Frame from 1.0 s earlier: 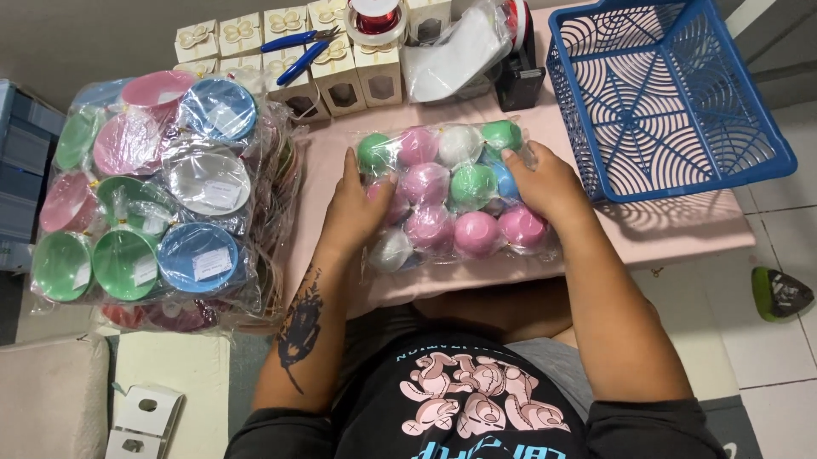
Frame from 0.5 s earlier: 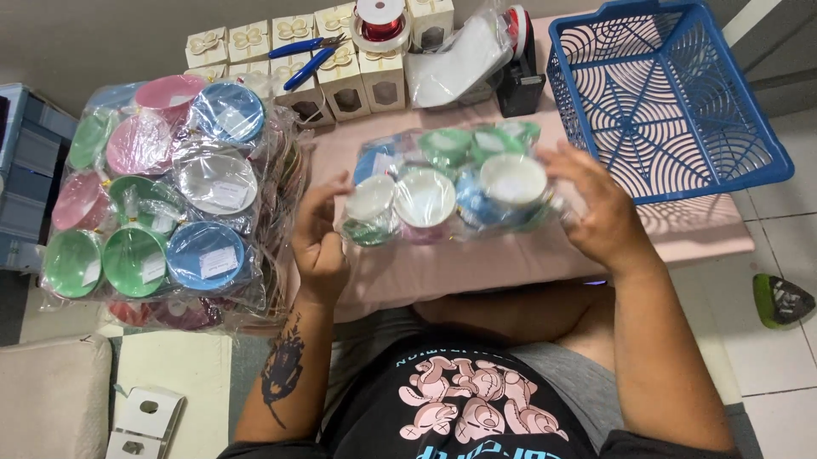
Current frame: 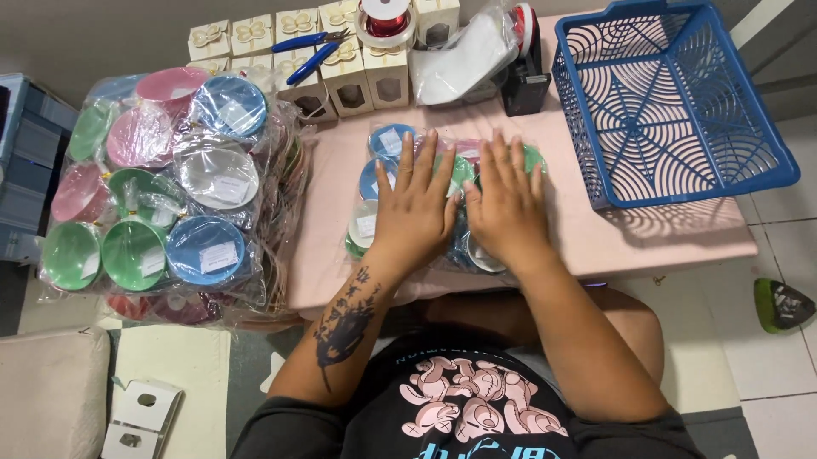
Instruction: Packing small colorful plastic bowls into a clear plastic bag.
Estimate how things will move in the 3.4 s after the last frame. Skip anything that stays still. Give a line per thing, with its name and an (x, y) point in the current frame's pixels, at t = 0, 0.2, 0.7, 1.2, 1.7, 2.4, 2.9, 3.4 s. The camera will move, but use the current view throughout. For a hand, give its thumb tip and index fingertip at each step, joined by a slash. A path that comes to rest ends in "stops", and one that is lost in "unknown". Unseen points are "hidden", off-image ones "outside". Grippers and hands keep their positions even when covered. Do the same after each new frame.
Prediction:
clear plastic bag of small colorful bowls: (446, 201) (442, 197) (442, 197) (444, 201) (448, 202) (444, 204) (436, 207) (426, 213)
left hand: (455, 194)/(451, 148) (452, 194)/(441, 155) (449, 194)/(439, 155) (442, 202)/(438, 166) (427, 191)/(426, 155) (420, 194)/(417, 160) (391, 194)/(359, 159) (406, 264)/(358, 222)
right hand: (468, 184)/(483, 144) (462, 187)/(479, 151) (459, 185)/(472, 147) (438, 195)/(460, 147) (443, 201)/(448, 162) (443, 201)/(457, 155) (552, 209)/(554, 204) (483, 250)/(511, 201)

